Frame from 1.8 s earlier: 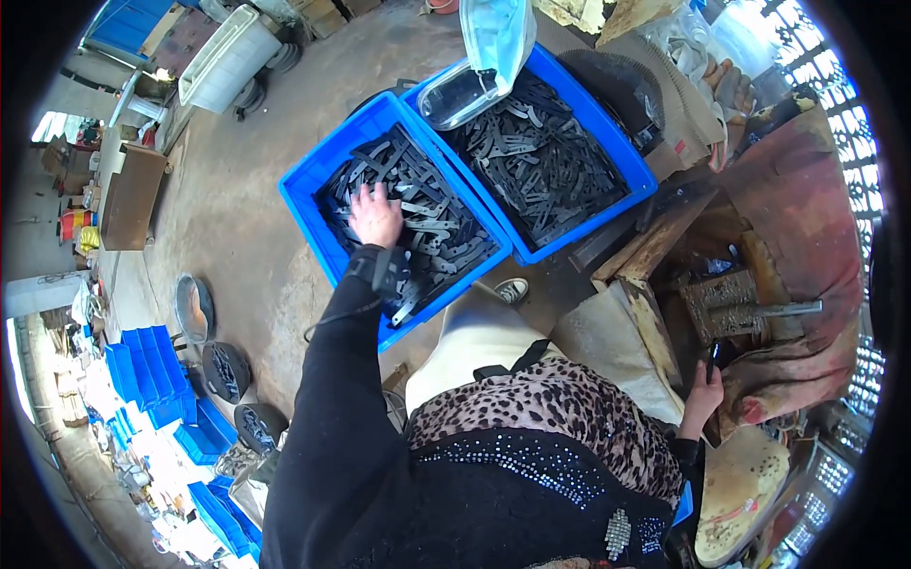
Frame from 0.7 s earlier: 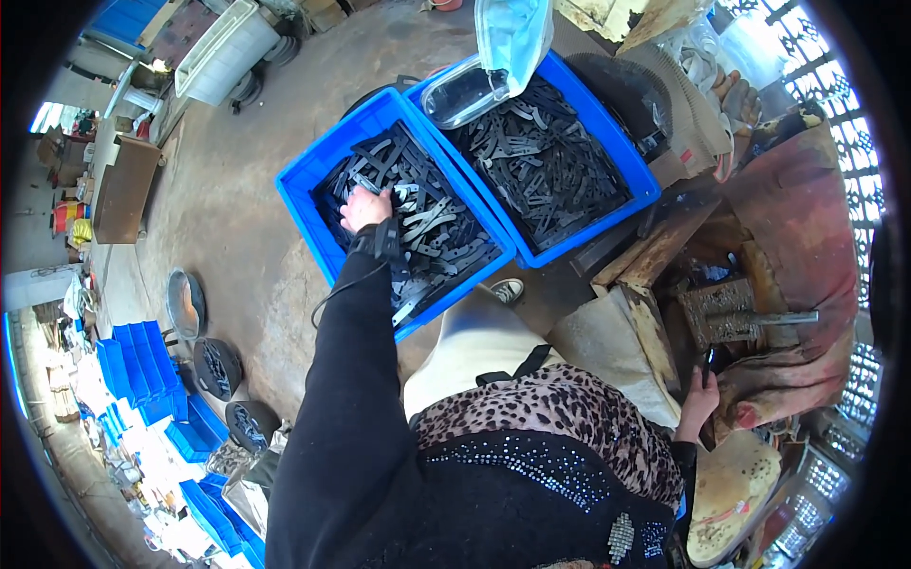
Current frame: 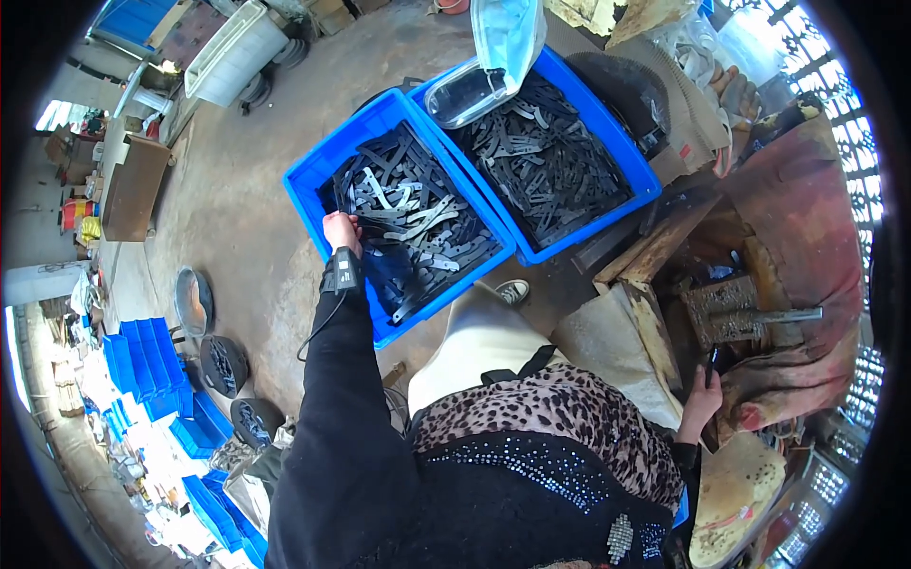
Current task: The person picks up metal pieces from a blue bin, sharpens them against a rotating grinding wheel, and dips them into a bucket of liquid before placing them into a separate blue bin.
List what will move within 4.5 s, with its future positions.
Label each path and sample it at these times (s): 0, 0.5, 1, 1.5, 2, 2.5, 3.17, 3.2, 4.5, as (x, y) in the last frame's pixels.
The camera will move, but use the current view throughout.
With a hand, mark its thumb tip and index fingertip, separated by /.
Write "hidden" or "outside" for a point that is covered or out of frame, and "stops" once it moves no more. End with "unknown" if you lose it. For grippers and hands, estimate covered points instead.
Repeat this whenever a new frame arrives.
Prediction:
bunch of dark metal blades: (710, 366) (710, 366) (710, 367) (710, 366) (705, 362) (816, 357) (812, 283) (811, 282) (667, 411)
hinged grinding clamp with lever handle: (735, 314) (735, 314) (735, 314) (735, 314) (735, 314) (735, 314) (747, 318) (747, 317) (714, 373)
dark curved metal blade: hidden hidden hidden (373, 204) (400, 223) (614, 188) (699, 286) (699, 288) hidden
left hand: (346, 212)/(346, 209) (358, 205)/(357, 198) (363, 205)/(362, 201) (376, 208)/(372, 201) (395, 210)/(388, 215) (607, 185)/(618, 180) (665, 290)/(695, 299) (665, 290)/(694, 299) (695, 279)/(713, 285)
right hand: (702, 367)/(700, 371) (701, 370)/(699, 372) (701, 369)/(699, 372) (701, 369)/(701, 378) (697, 361)/(696, 367) (807, 346)/(812, 340) (806, 288)/(807, 292) (806, 287)/(806, 292) (659, 420)/(678, 409)

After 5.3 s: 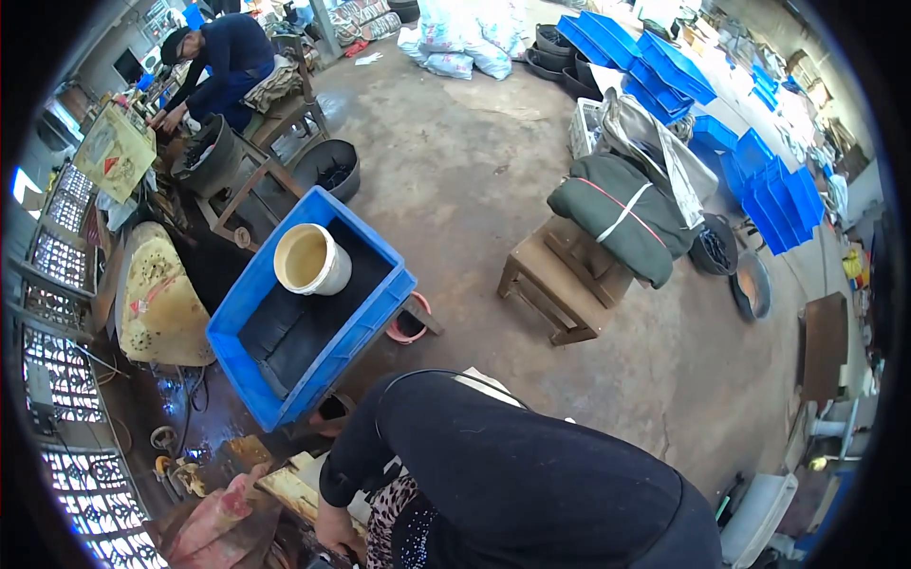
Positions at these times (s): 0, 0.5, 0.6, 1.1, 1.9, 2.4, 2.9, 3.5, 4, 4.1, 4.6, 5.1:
bunch of dark metal blades: (313, 568) outside outside outside (297, 552) (363, 526) (370, 532) outside outside outside outside outside
hinged grinding clamp with lever handle: (333, 566) (340, 568) (340, 568) (340, 568) (340, 568) (334, 558) (334, 554) outside outside stops
dark curved metal blade: hidden hidden hidden outside outside (340, 554) (342, 562) hidden hidden hidden hidden hidden
left hand: (325, 540)/(323, 541) (353, 566)/(353, 568) outside outside outside outside/(343, 563) outside outside outside outside outside outside
right hand: (366, 555)/(355, 556) outside/(313, 566) outside outside (306, 552)/(304, 555) (380, 528)/(367, 534) (376, 530)/(368, 538) outside outside outside outside outside

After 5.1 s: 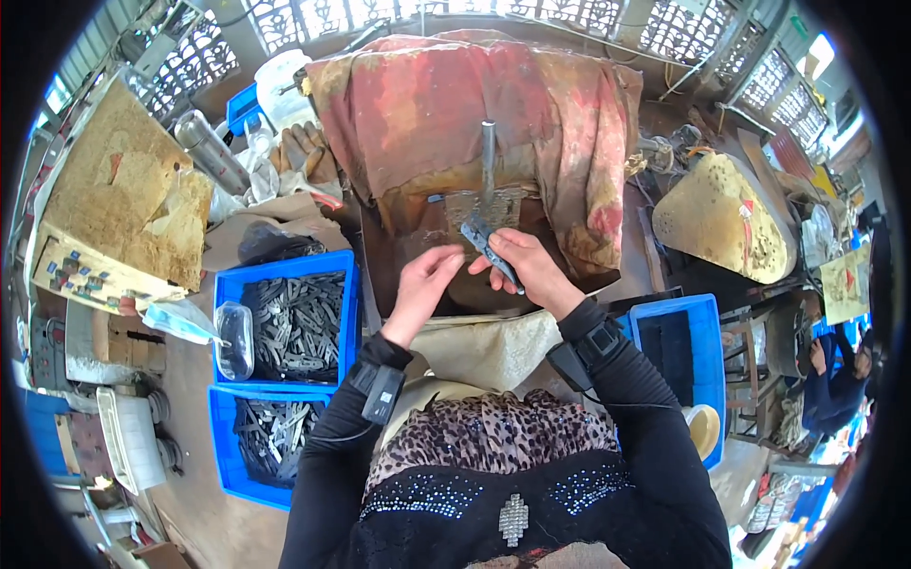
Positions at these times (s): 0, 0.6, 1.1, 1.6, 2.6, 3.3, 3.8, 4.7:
bunch of dark metal blades: (490, 250) (464, 279) (503, 177) (524, 120) (489, 118) stops
left hand: (456, 261)/(455, 257) (454, 293)/(452, 291) (290, 340)/(291, 337) (339, 347)/(337, 352) (380, 274)/(378, 256) (419, 294)/(429, 280) stops
right hand: (495, 235)/(488, 251) (473, 288)/(470, 298) (504, 194)/(496, 203) (508, 131)/(511, 127) (478, 130)/(485, 129) stops

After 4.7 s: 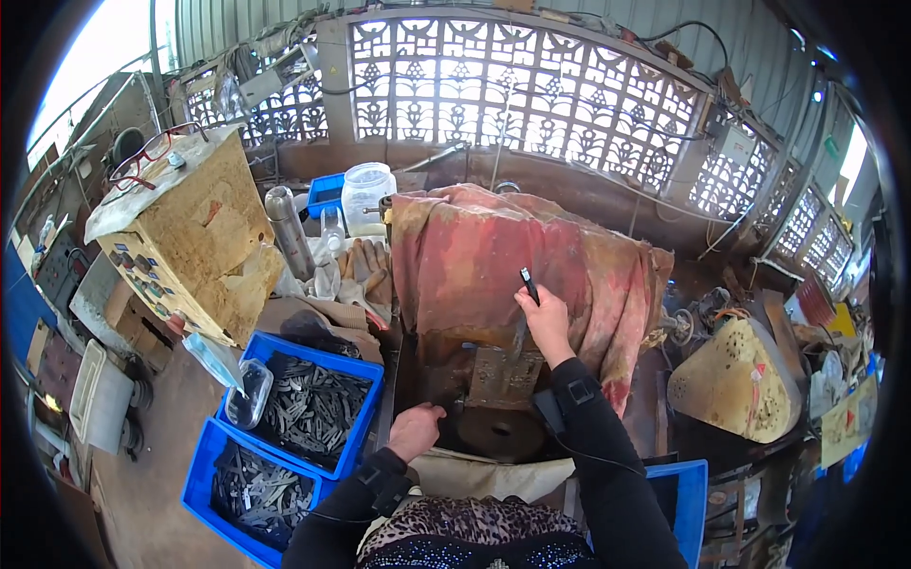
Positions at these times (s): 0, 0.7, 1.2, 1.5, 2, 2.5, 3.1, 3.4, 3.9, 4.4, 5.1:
bunch of dark metal blades: (530, 286) (529, 285) (529, 285) (528, 290) (532, 278) (533, 277) (514, 465) (498, 513) (560, 442) (540, 404) (509, 508)
hinged grinding clamp with lever handle: (507, 370) (506, 369) (507, 368) (507, 374) (506, 372) (503, 376) (508, 426) (537, 440) (551, 464) (551, 464) (522, 441)
right hand: (521, 296)/(527, 294) (521, 296)/(527, 294) (520, 294)/(525, 293) (520, 297)/(525, 296) (519, 290)/(527, 289) (523, 290)/(530, 289) (514, 470)/(520, 459) (506, 514)/(505, 504) (548, 450)/(543, 439) (532, 402)/(530, 395) (499, 520)/(501, 498)

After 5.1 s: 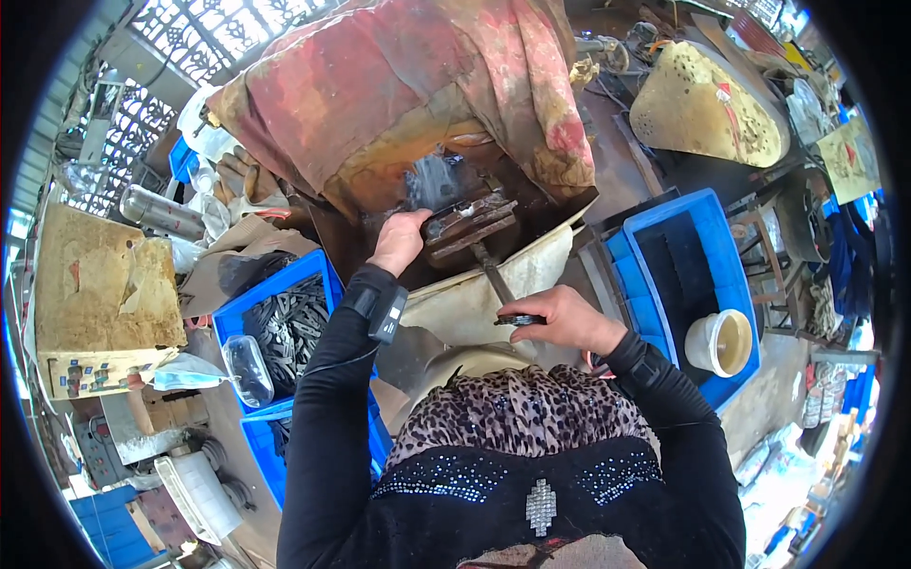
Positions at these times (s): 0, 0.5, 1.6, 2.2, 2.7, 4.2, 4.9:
bunch of dark metal blades: (520, 320) (513, 332) (422, 46) (497, 135) (494, 158) (484, 164) (504, 178)
hinged grinding clamp with lever handle: (474, 236) (472, 234) (437, 169) stops
dark curved metal blade: hidden hidden hidden hidden (294, 443) (402, 214) (403, 218)
left hand: (412, 227)/(428, 211) (406, 237)/(422, 220) (322, 438)/(323, 433) (339, 427)/(336, 429) (301, 440)/(301, 440) (395, 251)/(403, 227) (424, 223)/(438, 209)
right hand: (517, 339)/(505, 313) (523, 333)/(509, 316) (412, 63)/(413, 60) (490, 149)/(488, 146) (485, 175)/(483, 173) (481, 184)/(472, 171) (504, 204)/(496, 190)

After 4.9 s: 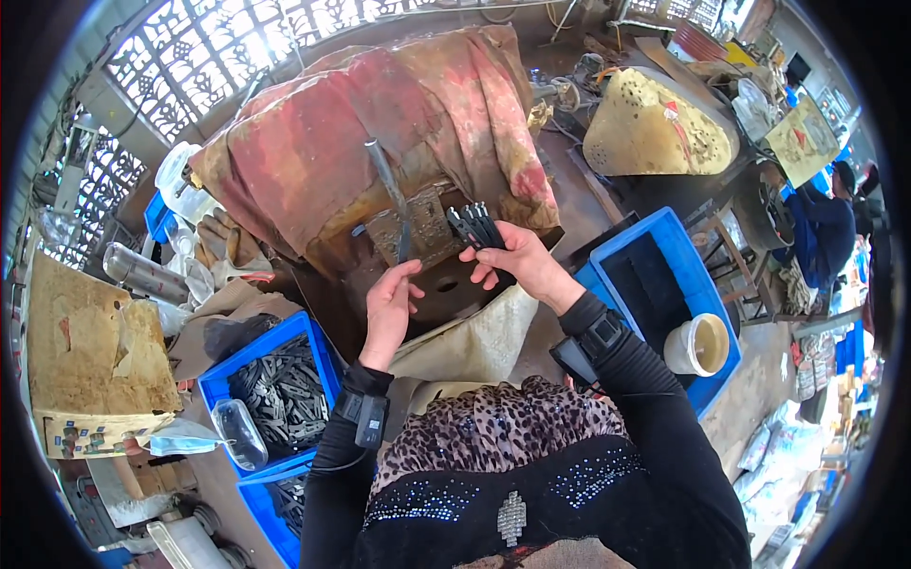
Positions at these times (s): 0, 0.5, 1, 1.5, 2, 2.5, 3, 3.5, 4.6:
bunch of dark metal blades: (478, 230) (471, 228) (460, 222) (453, 221) (429, 243) (415, 253) (423, 258) (432, 163) (376, 130)
dark curved metal blade: (384, 275) (386, 278) (381, 275) (384, 276) (388, 276) (391, 277) (395, 278) (369, 284) (369, 287)
left hand: (405, 279)/(418, 265) (384, 310)/(396, 294) (384, 312)/(392, 293) (385, 314)/(392, 293) (406, 267)/(414, 258) (408, 254)/(412, 253) (402, 290)/(402, 255) (374, 324)/(377, 297) (373, 319)/(379, 299)
right hand: (481, 254)/(472, 242) (473, 251)/(467, 239) (463, 244)/(456, 233) (455, 238)/(450, 232) (436, 262)/(430, 255) (427, 278)/(426, 276) (434, 277)/(434, 278) (417, 184)/(422, 177) (367, 149)/(377, 144)

